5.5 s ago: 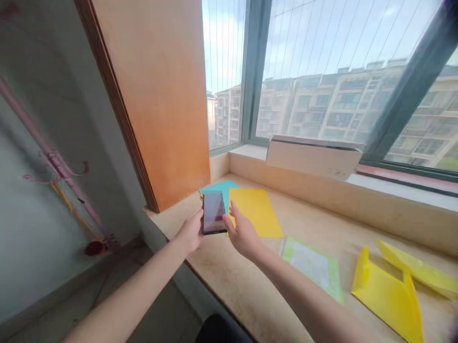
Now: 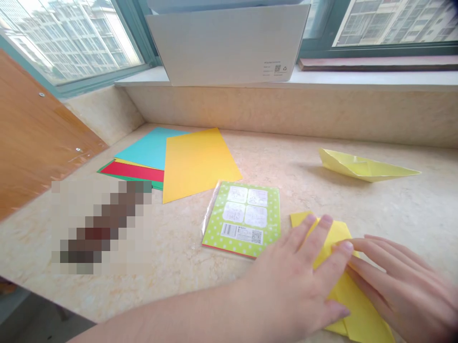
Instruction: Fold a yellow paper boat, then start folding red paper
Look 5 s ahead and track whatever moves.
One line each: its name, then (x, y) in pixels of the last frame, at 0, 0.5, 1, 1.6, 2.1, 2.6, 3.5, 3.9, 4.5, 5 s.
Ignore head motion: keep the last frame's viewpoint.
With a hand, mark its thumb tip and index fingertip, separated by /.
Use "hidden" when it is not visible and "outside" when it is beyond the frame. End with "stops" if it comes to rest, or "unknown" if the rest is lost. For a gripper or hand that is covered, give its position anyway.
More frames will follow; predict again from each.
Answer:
partly folded yellow paper: (342, 276) (337, 277) (336, 276) (337, 275) (337, 277) (336, 276) (343, 284) (355, 301) (360, 306) (361, 310)
left hand: (356, 316)/(344, 242) (357, 330)/(330, 252) (352, 321)/(337, 261) (349, 317)/(338, 268) (348, 315)/(339, 265) (348, 311)/(340, 264) (345, 316)/(330, 290) (345, 319)/(349, 308) (344, 326)/(355, 326) outside/(363, 327)
right hand: (349, 276)/(335, 258) (344, 271)/(332, 246) (346, 281)/(328, 251) (346, 278)/(328, 253) (344, 266)/(328, 247) (344, 253)/(330, 231) (343, 243)/(330, 227) (339, 234)/(331, 230) (341, 242)/(343, 249) (343, 241)/(346, 247)

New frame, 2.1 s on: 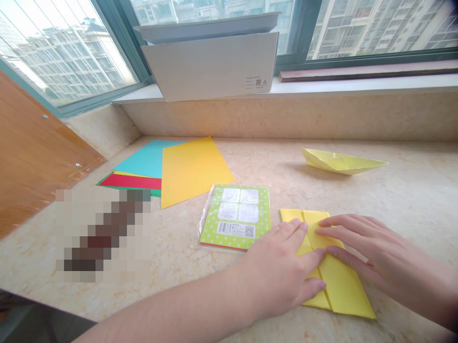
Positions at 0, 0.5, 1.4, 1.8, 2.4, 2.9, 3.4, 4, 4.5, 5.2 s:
partly folded yellow paper: (323, 261) (323, 261) (329, 267) (340, 281) (344, 285) (345, 287) (343, 286) (344, 288) (346, 289) (344, 281)
left hand: (332, 291)/(324, 250) (331, 288)/(324, 249) (330, 293)/(318, 274) (329, 295)/(334, 287) (329, 303)/(339, 302) (345, 333)/(346, 302) (352, 340)/(339, 302) (352, 342)/(339, 303) outside/(342, 298) outside/(342, 305)
right hand: (330, 251)/(316, 237) (330, 240)/(317, 222) (327, 230)/(317, 218) (324, 224)/(318, 221) (327, 231)/(330, 237) (327, 229)/(331, 235) (324, 237)/(324, 235) (324, 236)/(330, 238) (312, 236)/(320, 234) (310, 240)/(325, 243)

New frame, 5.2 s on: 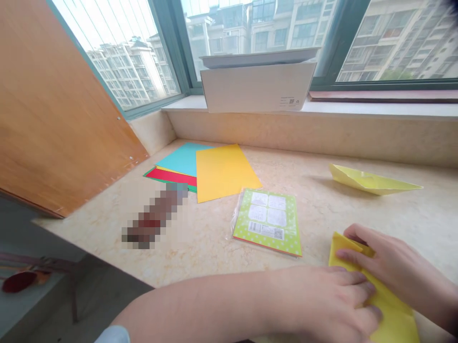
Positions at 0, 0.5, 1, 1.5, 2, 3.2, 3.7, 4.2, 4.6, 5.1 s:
partly folded yellow paper: (372, 291) (373, 295) (373, 299) (385, 296) (359, 260) (404, 315) (414, 326) (378, 293) (335, 262) (337, 271)
left hand: outside/(370, 312) outside/(366, 307) outside/(370, 305) (382, 306)/(384, 288) (343, 220)/(333, 240) (383, 265)/(394, 255) (378, 266)/(392, 259) (365, 238)/(361, 241) (339, 238)/(333, 218) (371, 315)/(349, 263)

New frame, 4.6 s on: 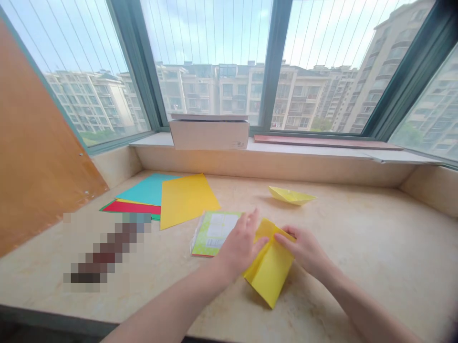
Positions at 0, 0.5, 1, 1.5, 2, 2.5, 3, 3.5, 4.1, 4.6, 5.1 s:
partly folded yellow paper: (270, 261) (274, 270) (273, 269) (274, 268) (276, 273) (275, 276) (272, 279) (272, 285) (278, 304) stops
left hand: (268, 241)/(266, 227) (287, 292)/(279, 260) (277, 285)/(275, 263) (274, 287)/(272, 262) (269, 274)/(270, 256) (272, 278)/(271, 263) (270, 277)/(264, 251) (267, 278)/(264, 268) (264, 289)/(270, 268) (266, 291)/(268, 276) (259, 292)/(276, 278)
right hand: (275, 236)/(275, 242) (270, 241)/(275, 242) (267, 241)/(267, 232) (269, 242)/(271, 242) (274, 243)/(276, 243) (275, 245)/(276, 256) (272, 256)/(273, 268) (272, 271)/(269, 275) (291, 275)/(272, 266) (294, 286)/(279, 279) (300, 292)/(280, 277)

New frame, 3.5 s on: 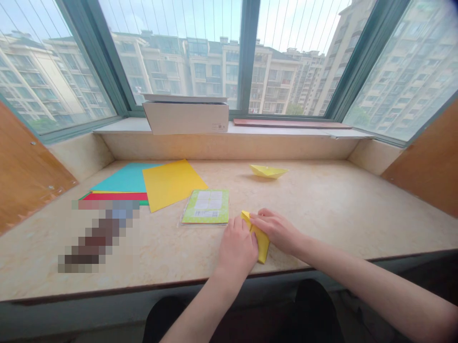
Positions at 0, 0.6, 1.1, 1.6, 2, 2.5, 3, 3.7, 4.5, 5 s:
partly folded yellow paper: (256, 237) (261, 248) (261, 249) (263, 250) (263, 250) (267, 250) (267, 250) (269, 252) (268, 253) (260, 204)
left hand: (252, 233)/(249, 228) (250, 241)/(254, 226) (252, 242)/(253, 232) (247, 244)/(259, 232) (246, 242)/(258, 232) (264, 251)/(266, 232) (269, 253)/(268, 233) (268, 252)/(268, 235) (265, 248)/(260, 222) (259, 193)/(260, 195)
right hand: (256, 228)/(253, 232) (270, 228)/(256, 224) (272, 234)/(261, 232) (276, 237)/(261, 230) (273, 237)/(271, 238) (273, 237)/(268, 234) (274, 232)/(272, 235) (278, 239)/(271, 235) (273, 236)/(264, 230) (265, 184)/(258, 183)

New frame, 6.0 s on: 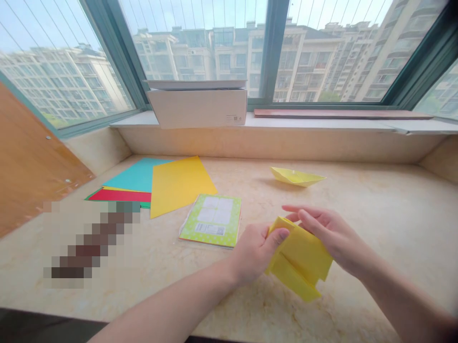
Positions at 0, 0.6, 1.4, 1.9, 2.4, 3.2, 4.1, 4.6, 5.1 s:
partly folded yellow paper: (301, 257) (303, 246) (294, 249) (293, 252) (287, 250) (299, 266) (286, 260) (280, 252) (275, 249)
left hand: (285, 224)/(288, 240) (291, 260)/(289, 254) (285, 250)/(296, 254) (283, 250)/(295, 257) (278, 248)/(291, 257) (290, 248)/(289, 267) (276, 236)/(279, 265) (272, 226)/(275, 251) (267, 226)/(271, 249)
right hand: (297, 214)/(280, 210) (309, 235)/(306, 227) (299, 251)/(288, 241) (289, 243)/(277, 225) unknown

